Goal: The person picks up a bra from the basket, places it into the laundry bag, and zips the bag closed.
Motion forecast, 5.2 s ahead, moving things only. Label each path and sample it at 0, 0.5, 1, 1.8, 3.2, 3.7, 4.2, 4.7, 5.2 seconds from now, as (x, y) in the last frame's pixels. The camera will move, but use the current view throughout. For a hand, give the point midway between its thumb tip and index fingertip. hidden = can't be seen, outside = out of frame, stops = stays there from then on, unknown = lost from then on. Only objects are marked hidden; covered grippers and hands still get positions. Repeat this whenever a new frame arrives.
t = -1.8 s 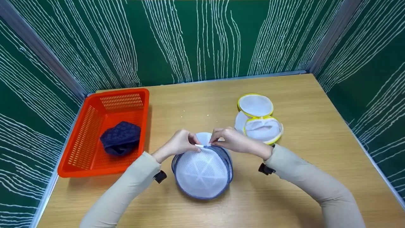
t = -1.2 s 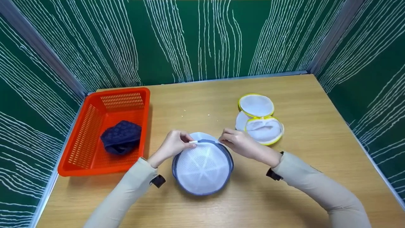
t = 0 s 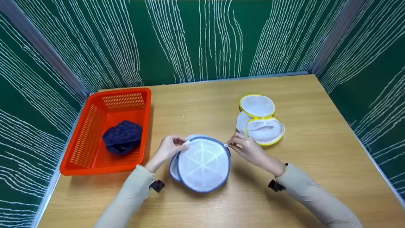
white mesh laundry bag with blue trim: (202, 163) (201, 162) (202, 163) (201, 167) (204, 162) (205, 156) (205, 154) (206, 154) (205, 151)
left hand: (196, 144) (208, 134) (223, 137) (222, 144) (208, 137) (200, 134) (195, 136) (196, 138) (195, 132)

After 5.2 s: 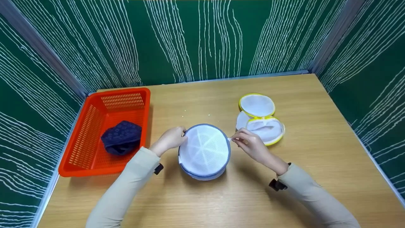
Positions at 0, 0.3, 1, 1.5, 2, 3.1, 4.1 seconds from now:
white mesh laundry bag with blue trim: (204, 152) (204, 151) (204, 154) (205, 156) (206, 162) (205, 153) (204, 150)
left hand: (195, 133) (198, 125) (227, 126) (225, 130) (221, 135) (197, 131) (193, 131)

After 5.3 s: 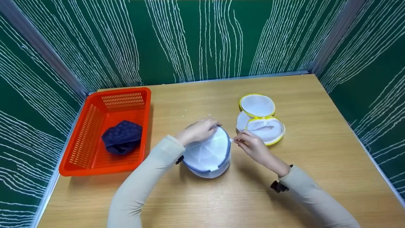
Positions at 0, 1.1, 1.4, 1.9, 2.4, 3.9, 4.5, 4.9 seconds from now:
white mesh laundry bag with blue trim: (206, 153) (206, 159) (206, 158) (204, 155) (204, 156) (204, 156) (205, 152) (205, 138)
left hand: (227, 125) (217, 133) (213, 132) (202, 130) (196, 132) (187, 154) (188, 147) (190, 133)
right hand: (243, 140) (242, 141) (242, 142) (242, 143) (241, 144) (239, 151) (239, 144) (239, 131)

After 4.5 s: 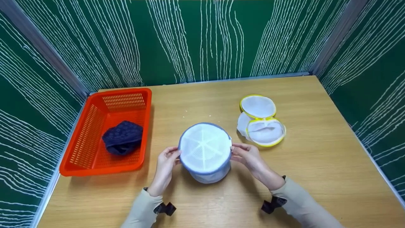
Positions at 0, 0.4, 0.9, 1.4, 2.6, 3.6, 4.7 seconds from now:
white mesh laundry bag with blue trim: (205, 153) (206, 139) (204, 118) (204, 104) (200, 99) stops
left hand: (188, 148) (190, 134) (192, 113) (192, 100) (190, 97) (204, 100) (250, 123)
right hand: (239, 145) (239, 132) (235, 112) (233, 96) (229, 95) (244, 90) (284, 108)

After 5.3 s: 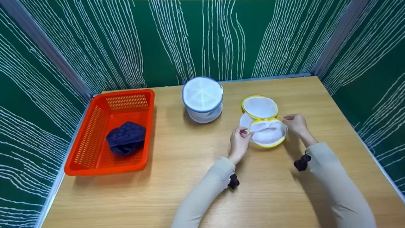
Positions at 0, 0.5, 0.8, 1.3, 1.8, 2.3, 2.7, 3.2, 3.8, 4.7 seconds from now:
white mesh laundry bag with yellow trim: (263, 125) (264, 127) (264, 126) (262, 125) (259, 130) (255, 137) (248, 142) (236, 147) (220, 152) (214, 156)
left hand: (258, 130) (258, 134) (255, 134) (252, 132) (249, 131) (242, 134) (234, 137) (221, 141) (204, 148) (197, 155)
right hand: (292, 118) (292, 124) (294, 125) (292, 124) (289, 124) (284, 126) (278, 129) (266, 132) (250, 138) (245, 144)

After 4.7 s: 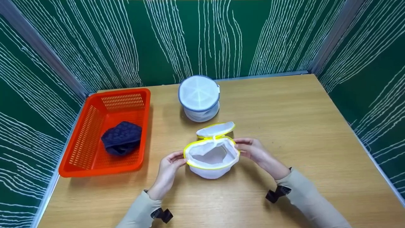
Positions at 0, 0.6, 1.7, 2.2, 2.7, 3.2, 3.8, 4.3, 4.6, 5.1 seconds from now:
navy blue bra: (122, 139) (122, 139) (122, 139) (122, 139) (122, 139) (122, 139) (124, 138) (123, 135) (122, 130) (121, 119)
left hand: (195, 154) (190, 154) (146, 122) (128, 120) (117, 125) unknown

